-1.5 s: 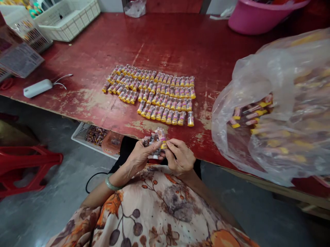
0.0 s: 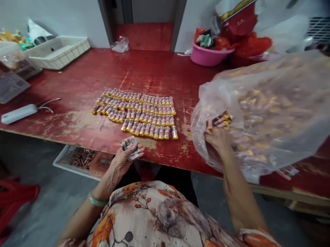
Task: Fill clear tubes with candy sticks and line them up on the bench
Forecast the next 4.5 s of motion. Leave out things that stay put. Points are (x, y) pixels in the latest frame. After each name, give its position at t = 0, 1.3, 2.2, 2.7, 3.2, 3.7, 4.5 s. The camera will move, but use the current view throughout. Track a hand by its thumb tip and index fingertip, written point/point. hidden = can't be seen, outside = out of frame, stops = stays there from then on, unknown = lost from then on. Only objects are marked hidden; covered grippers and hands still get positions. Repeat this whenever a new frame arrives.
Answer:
stack of printed clear wrappers: (131, 148) (139, 149) (140, 150) (140, 150) (147, 156) (143, 152) (144, 151)
yellow-capped candy tube: hidden (167, 158) (154, 160) (160, 164) (163, 163) hidden hidden
left hand: (138, 146)/(138, 144) (149, 150)/(145, 146) (149, 150)/(145, 147) (149, 152)/(147, 150) (155, 157)/(153, 155) (151, 156)/(150, 152) (155, 154)/(151, 150)

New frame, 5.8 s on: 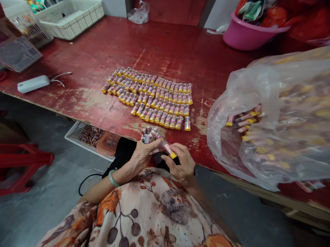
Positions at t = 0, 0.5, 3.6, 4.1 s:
stack of printed clear wrappers: (149, 137) (155, 141) (141, 128) (158, 133)
yellow-capped candy tube: (168, 148) (167, 142) (132, 105) (132, 105)
yellow-capped candy tube: hidden hidden (251, 132) (176, 133)
left hand: (161, 140)/(157, 137) (167, 144)/(163, 143) (148, 128)/(146, 126) (169, 140)/(165, 136)
right hand: (166, 156)/(171, 148) (171, 152)/(172, 147) (250, 124)/(249, 130) (168, 135)/(173, 130)

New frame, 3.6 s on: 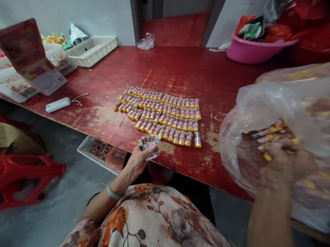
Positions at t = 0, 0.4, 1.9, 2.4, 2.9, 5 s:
stack of printed clear wrappers: (150, 146) (166, 151) hidden hidden hidden (206, 164)
yellow-capped candy tube: (273, 152) (187, 152) (232, 168) (240, 174) (249, 183) (245, 198)
left hand: (157, 147)/(154, 144) (179, 160)/(173, 154) unknown
right hand: (270, 143)/(270, 150) (177, 154)/(182, 148) (206, 167)/(207, 157) (212, 169)/(215, 159) (224, 175)/(224, 166) (211, 200)/(215, 182)

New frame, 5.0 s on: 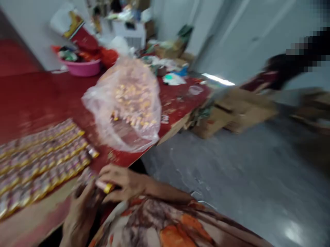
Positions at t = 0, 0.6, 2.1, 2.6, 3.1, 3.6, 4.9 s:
stack of printed clear wrappers: (85, 184) (68, 213) hidden (32, 226) (55, 207) (63, 201) (50, 215)
yellow-capped candy tube: (103, 185) (84, 194) hidden outside stops
yellow-capped candy tube: hidden hidden hidden hidden hidden (123, 127) (82, 198)
left hand: (99, 184)/(94, 184) (84, 201)/(85, 211) unknown
right hand: (101, 207)/(99, 189) (94, 197)/(80, 202) (81, 198)/(81, 204) (123, 124)/(121, 118) (122, 131)/(120, 123) (121, 133)/(118, 129) (82, 195)/(80, 188)

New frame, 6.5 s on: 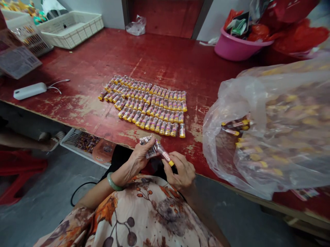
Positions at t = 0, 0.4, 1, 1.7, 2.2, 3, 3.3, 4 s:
stack of printed clear wrappers: (148, 146) (150, 149) (154, 152) (146, 151) (141, 150) (135, 149) (143, 145) (163, 154)
yellow-capped candy tube: (165, 154) (160, 147) (166, 149) (155, 146) (140, 132) (121, 113) stops
left hand: (156, 137)/(153, 141) (160, 144)/(158, 144) (167, 153)/(163, 151) (155, 146)/(154, 148) unknown
right hand: (166, 162)/(167, 157) (163, 160)/(162, 150) (171, 160)/(168, 156) (164, 159)/(162, 155) (168, 159)/(166, 159) (231, 129)/(230, 125) (233, 131)/(234, 130) (175, 167)/(177, 161)

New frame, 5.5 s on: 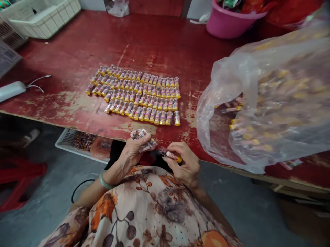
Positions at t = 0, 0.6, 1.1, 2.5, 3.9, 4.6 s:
stack of printed clear wrappers: (143, 139) (145, 142) (143, 142) (148, 147) hidden (147, 132)
yellow-capped candy tube: (172, 156) (164, 154) (157, 148) (160, 144) (102, 103) (102, 103)
yellow-capped candy tube: hidden hidden hidden hidden (233, 105) (199, 141)
left hand: (152, 135)/(147, 135) (154, 137)/(150, 137) (153, 139)/(150, 138) (159, 147)/(159, 144) unknown
right hand: (167, 155)/(168, 150) (160, 156)/(161, 150) (154, 166)/(161, 147) (166, 154)/(162, 150) (231, 116)/(224, 113) (204, 131)/(205, 123)

